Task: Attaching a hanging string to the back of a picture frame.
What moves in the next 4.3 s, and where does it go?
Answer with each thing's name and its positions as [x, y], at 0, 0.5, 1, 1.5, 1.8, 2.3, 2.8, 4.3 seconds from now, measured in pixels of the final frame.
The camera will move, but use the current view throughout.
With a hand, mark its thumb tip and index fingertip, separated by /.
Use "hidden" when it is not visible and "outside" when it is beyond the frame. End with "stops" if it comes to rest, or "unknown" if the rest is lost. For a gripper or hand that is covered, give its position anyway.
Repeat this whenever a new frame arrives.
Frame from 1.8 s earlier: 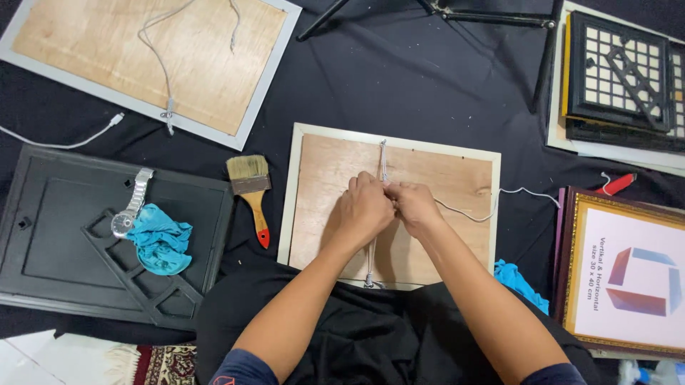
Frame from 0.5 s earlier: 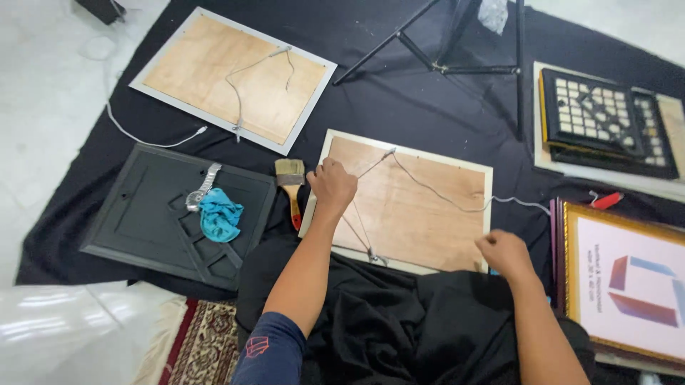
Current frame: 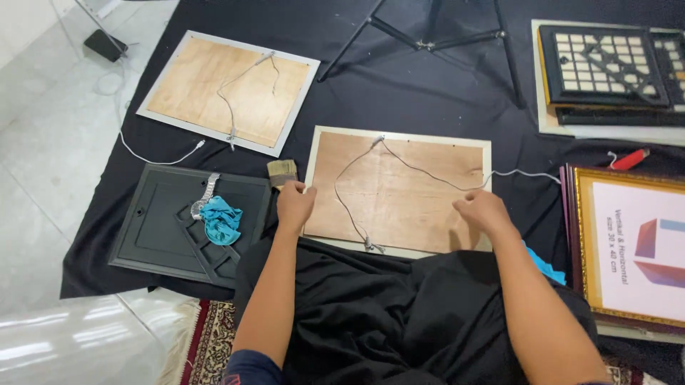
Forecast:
cream picture frame with plywood back: [398, 192] [402, 188] [399, 188] [400, 179] [400, 182] [397, 179] [393, 172] [390, 169]
left hand: [311, 191]/[304, 189] [316, 187]/[297, 188] [314, 181]/[305, 190] [314, 177]/[307, 183] [312, 176]/[305, 184] [314, 188]/[312, 184] [315, 187]/[309, 175] [324, 186]/[310, 174]
right hand: [459, 206]/[469, 203] [469, 203]/[488, 206] [479, 196]/[495, 202] [475, 199]/[491, 199] [477, 197]/[490, 199] [469, 203]/[479, 193] [463, 195]/[484, 186] [458, 216]/[479, 209]

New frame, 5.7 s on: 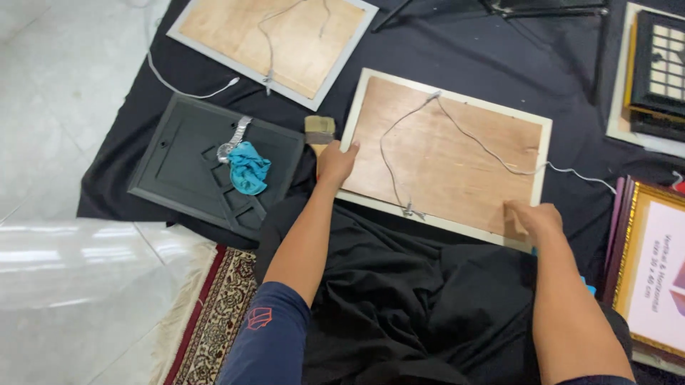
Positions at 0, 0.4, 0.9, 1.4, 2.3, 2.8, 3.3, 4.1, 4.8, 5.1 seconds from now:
cream picture frame with plywood back: [441, 158] [440, 160] [452, 158] [452, 161] [449, 159] [453, 154] [456, 153] [456, 149] stops
left hand: [355, 145]/[340, 149] [353, 144]/[341, 150] [354, 146]/[348, 151] [358, 145]/[353, 149] [363, 165]/[351, 149] [364, 191]/[362, 151] [366, 188]/[355, 148] [368, 184]/[353, 159] [374, 181]/[358, 156] [375, 180]/[354, 157]
right hand: [508, 204]/[529, 217] [524, 196]/[533, 214] [536, 198]/[549, 208] [529, 199]/[548, 207] [512, 200]/[537, 205] [506, 197]/[535, 201] [506, 201]/[548, 198] [503, 205]/[551, 197] [499, 218]/[534, 204] [496, 221]/[533, 205]

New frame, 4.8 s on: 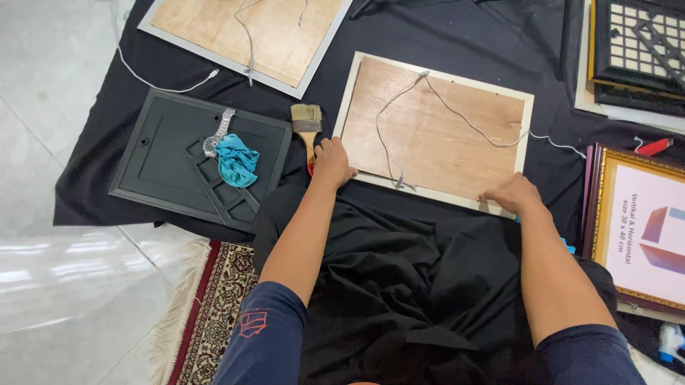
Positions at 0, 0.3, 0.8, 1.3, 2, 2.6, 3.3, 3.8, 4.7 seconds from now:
cream picture frame with plywood back: [431, 133] [427, 134] [427, 131] [430, 130] [426, 135] [425, 145] [443, 140] [456, 117] [457, 107]
white hanging string: [425, 76] [425, 76] [425, 76] [425, 76] [425, 76] [425, 76] [427, 66] [451, 21] [450, 37]
left hand: [355, 171]/[337, 147] [356, 169]/[334, 148] [350, 161]/[332, 149] [351, 159]/[331, 146] [353, 157]/[340, 136] [338, 149]/[320, 145] [327, 136]/[320, 139] [331, 120]/[314, 131] [313, 110]/[302, 116]
right hand: [474, 198]/[505, 183] [472, 201]/[504, 185] [471, 197]/[506, 183] [471, 196]/[507, 183] [466, 196]/[496, 180] [494, 183]/[513, 191] [539, 171]/[538, 173] [549, 175]/[558, 171] [633, 145]/[579, 153]

